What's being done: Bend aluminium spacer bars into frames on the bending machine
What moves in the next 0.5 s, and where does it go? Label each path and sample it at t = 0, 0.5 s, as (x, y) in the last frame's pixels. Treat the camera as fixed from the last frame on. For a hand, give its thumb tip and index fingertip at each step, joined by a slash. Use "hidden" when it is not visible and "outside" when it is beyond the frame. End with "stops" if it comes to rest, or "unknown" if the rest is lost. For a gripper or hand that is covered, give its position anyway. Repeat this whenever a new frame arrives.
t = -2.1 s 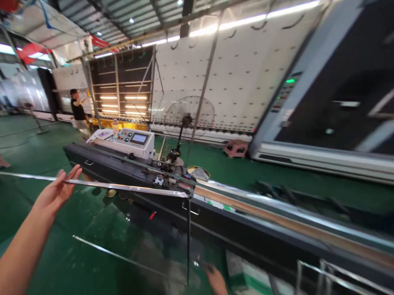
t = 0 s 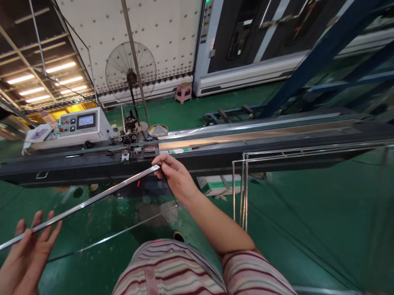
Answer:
right hand: (163, 162)/(153, 163) (159, 171)/(147, 173)

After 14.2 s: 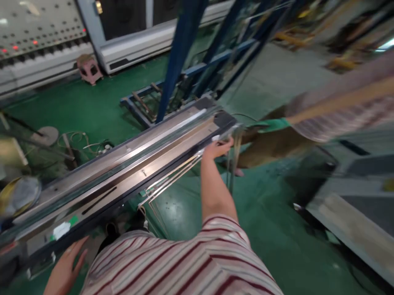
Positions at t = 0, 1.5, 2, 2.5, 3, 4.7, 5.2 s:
bunch of aluminium spacer frames: (188, 166) (20, 292) (20, 292) (20, 292) (20, 292) outside outside
left hand: (86, 249)/(89, 237) outside outside outside outside unknown
right hand: (217, 144)/(228, 136) outside outside outside outside outside outside

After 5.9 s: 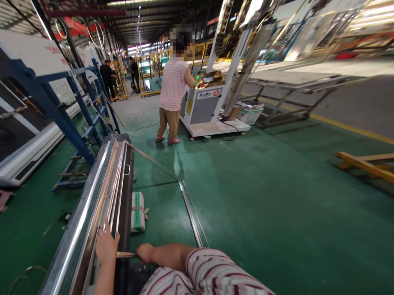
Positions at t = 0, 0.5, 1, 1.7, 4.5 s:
bunch of aluminium spacer frames: (119, 187) (108, 183) (110, 177) (107, 183) (99, 185)
left hand: (114, 230)/(105, 219) (104, 225)/(95, 215) (104, 223)/(97, 211) (105, 227)/(106, 220) unknown
right hand: (142, 262)/(142, 257) (135, 253)/(133, 251) (133, 249)/(129, 246) unknown

